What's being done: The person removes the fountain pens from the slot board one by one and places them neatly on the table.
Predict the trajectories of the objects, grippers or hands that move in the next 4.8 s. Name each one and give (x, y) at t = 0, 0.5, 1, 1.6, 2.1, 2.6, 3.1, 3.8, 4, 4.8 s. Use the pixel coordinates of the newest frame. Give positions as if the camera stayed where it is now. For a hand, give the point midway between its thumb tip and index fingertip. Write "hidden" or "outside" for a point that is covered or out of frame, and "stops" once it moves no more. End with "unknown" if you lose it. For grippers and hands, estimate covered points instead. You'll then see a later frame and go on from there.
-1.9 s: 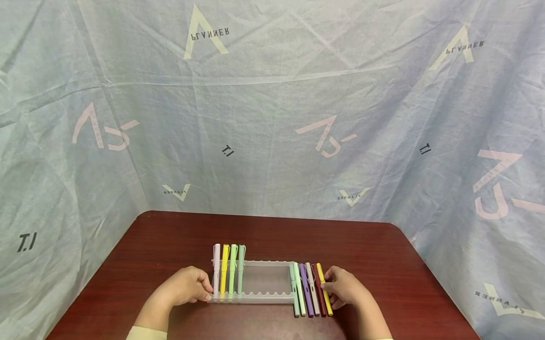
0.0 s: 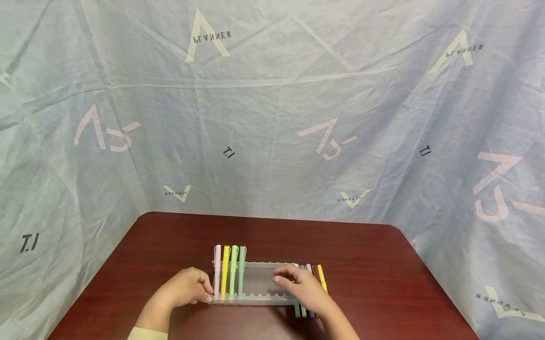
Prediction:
sage green fountain pen: (242, 271) (242, 271) (241, 271) (242, 267) (247, 276) (258, 276) (269, 277) (283, 278) (287, 278) (305, 274)
right hand: (277, 276) (248, 277) (242, 280) (243, 273) (247, 281) (259, 281) (270, 281) (284, 282) (288, 282) (307, 278)

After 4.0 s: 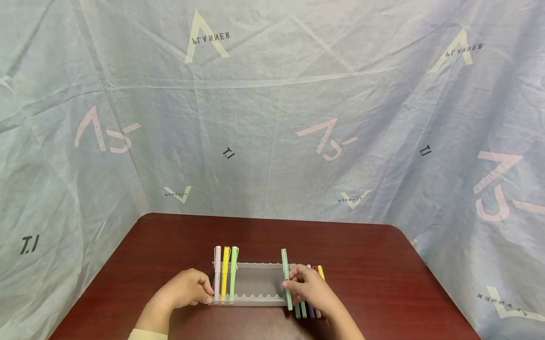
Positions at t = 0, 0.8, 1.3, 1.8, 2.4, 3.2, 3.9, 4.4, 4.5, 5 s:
sage green fountain pen: (287, 279) (306, 276) (318, 276) (334, 279) (334, 290) stops
right hand: (289, 283) (307, 279) (320, 279) (336, 282) (337, 293) (336, 292) (324, 252) (267, 273) (259, 273) (236, 278)

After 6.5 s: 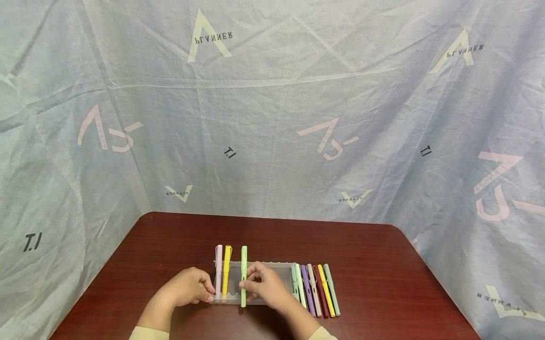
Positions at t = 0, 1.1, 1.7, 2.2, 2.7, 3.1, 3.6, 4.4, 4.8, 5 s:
light green fountain pen: (244, 276) (274, 279) (286, 281) (292, 281) (315, 274) (332, 277) (340, 286) stops
right hand: (245, 281) (275, 284) (288, 285) (295, 285) (317, 278) (334, 281) (344, 290) stops

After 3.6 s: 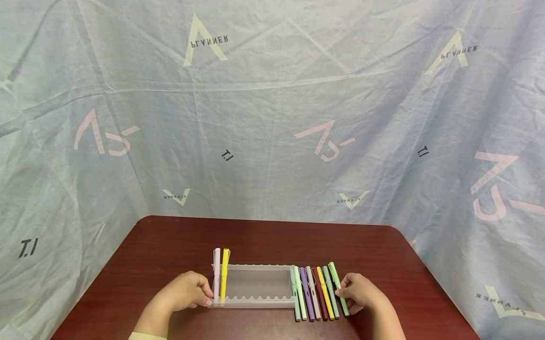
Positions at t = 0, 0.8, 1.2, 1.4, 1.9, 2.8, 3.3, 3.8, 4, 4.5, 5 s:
yellow fountain pen: (224, 274) (224, 274) (224, 274) (224, 274) (224, 274) (224, 274) (224, 274) (225, 273) (227, 271) (235, 277) (245, 278)
right hand: (343, 292) (342, 291) (342, 291) (341, 290) (336, 253) (244, 278) (226, 282) (227, 282) (227, 278) (236, 282) (246, 285)

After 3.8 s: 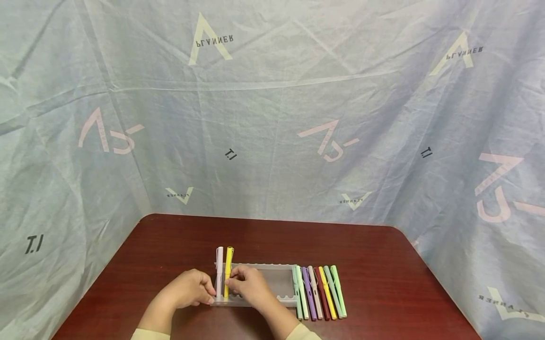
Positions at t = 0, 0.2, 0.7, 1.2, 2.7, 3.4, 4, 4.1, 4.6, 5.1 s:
yellow fountain pen: (228, 272) (230, 269) (238, 276) (248, 277) (291, 277) (315, 268) (340, 272) (342, 274) (346, 288) (345, 290)
right hand: (230, 281) (230, 277) (239, 281) (249, 284) (292, 283) (317, 272) (343, 275) (346, 278) (350, 292) (350, 292)

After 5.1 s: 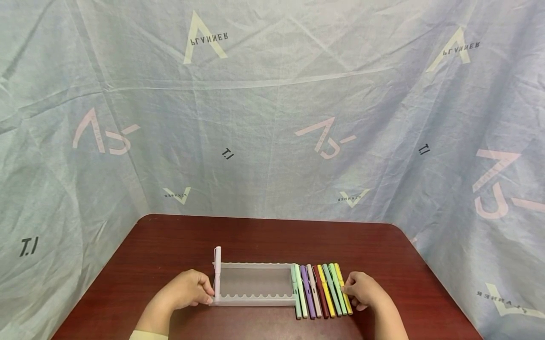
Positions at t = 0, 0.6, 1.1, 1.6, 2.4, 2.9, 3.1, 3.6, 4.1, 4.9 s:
pale pink fountain pen: (217, 272) (217, 272) (217, 272) (217, 272) (217, 271) (217, 271) (218, 267) (228, 272) (241, 272) (261, 272)
right hand: (349, 290) (347, 286) (330, 260) (262, 278) (219, 284) (219, 280) (219, 277) (228, 282) (242, 281) (262, 282)

